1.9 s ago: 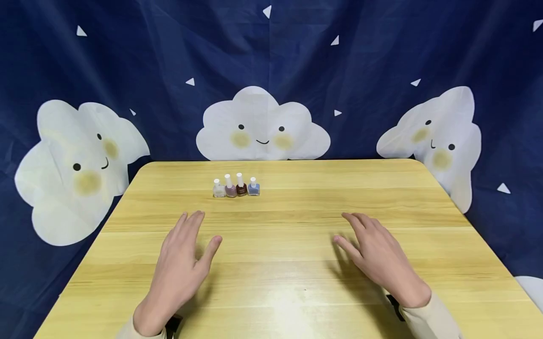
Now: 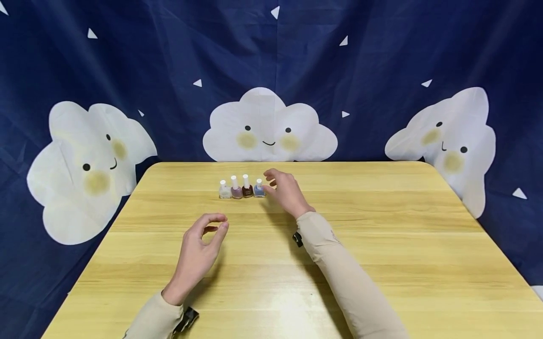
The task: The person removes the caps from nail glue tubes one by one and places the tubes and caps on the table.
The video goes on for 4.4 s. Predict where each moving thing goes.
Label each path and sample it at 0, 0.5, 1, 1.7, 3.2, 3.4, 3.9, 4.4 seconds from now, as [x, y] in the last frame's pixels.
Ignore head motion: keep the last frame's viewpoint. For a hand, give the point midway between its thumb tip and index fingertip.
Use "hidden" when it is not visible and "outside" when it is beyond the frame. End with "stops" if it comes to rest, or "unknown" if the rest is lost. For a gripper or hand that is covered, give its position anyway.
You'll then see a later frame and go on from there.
blue nail polish bottle with white cap: [260, 190] [259, 190] [260, 192] [263, 194] [271, 198] [271, 199] [272, 200] [275, 207]
left hand: [226, 222] [226, 224] [225, 223] [232, 224] [267, 197] [267, 197] [266, 198] [270, 205]
right hand: [261, 181] [254, 184] [255, 187] [259, 188] [270, 191] [270, 191] [274, 189] [277, 195]

